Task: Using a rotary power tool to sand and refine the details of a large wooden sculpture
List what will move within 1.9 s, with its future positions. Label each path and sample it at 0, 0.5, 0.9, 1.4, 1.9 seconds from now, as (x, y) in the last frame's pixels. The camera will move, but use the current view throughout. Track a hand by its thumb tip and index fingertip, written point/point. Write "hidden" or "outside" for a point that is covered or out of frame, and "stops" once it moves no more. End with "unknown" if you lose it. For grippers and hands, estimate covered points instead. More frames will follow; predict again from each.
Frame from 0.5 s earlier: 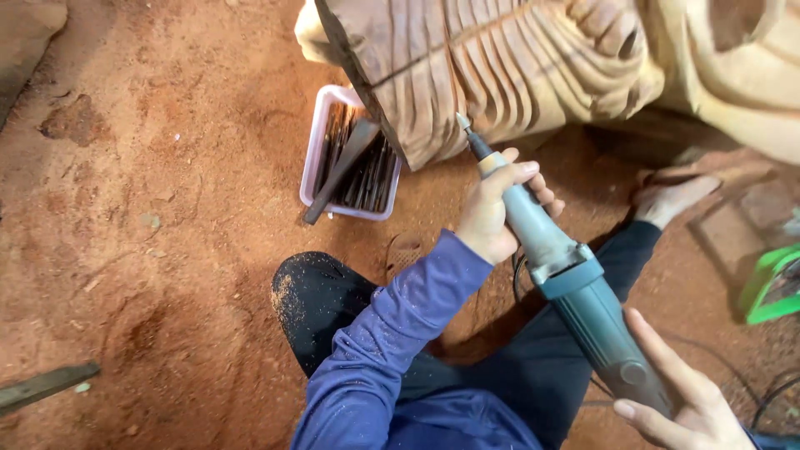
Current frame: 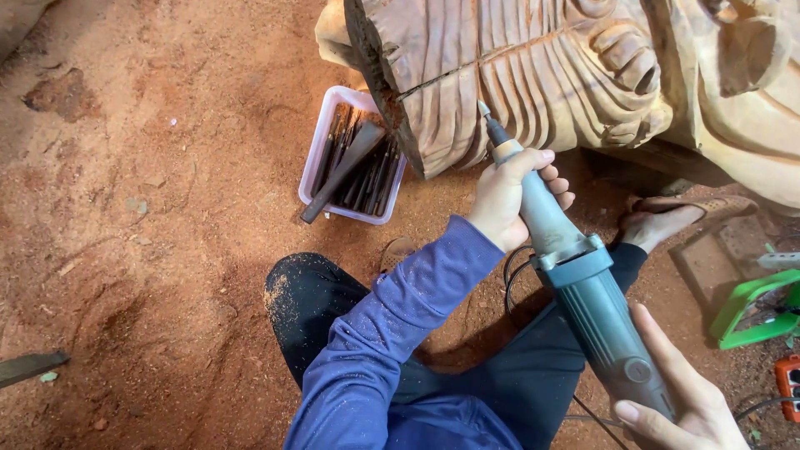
teal and grey rotary die grinder: (572, 265) (571, 287) (557, 301) (540, 303) (525, 304)
left hand: (550, 155)/(544, 162) (548, 179)/(534, 185) (533, 200)/(510, 180) (514, 210)/(492, 191) (494, 218)/(475, 199)
right hand: (613, 401)/(636, 307) (611, 426)/(634, 332) (599, 435)/(614, 345) (587, 434)/(594, 347) (576, 423)/(577, 341)

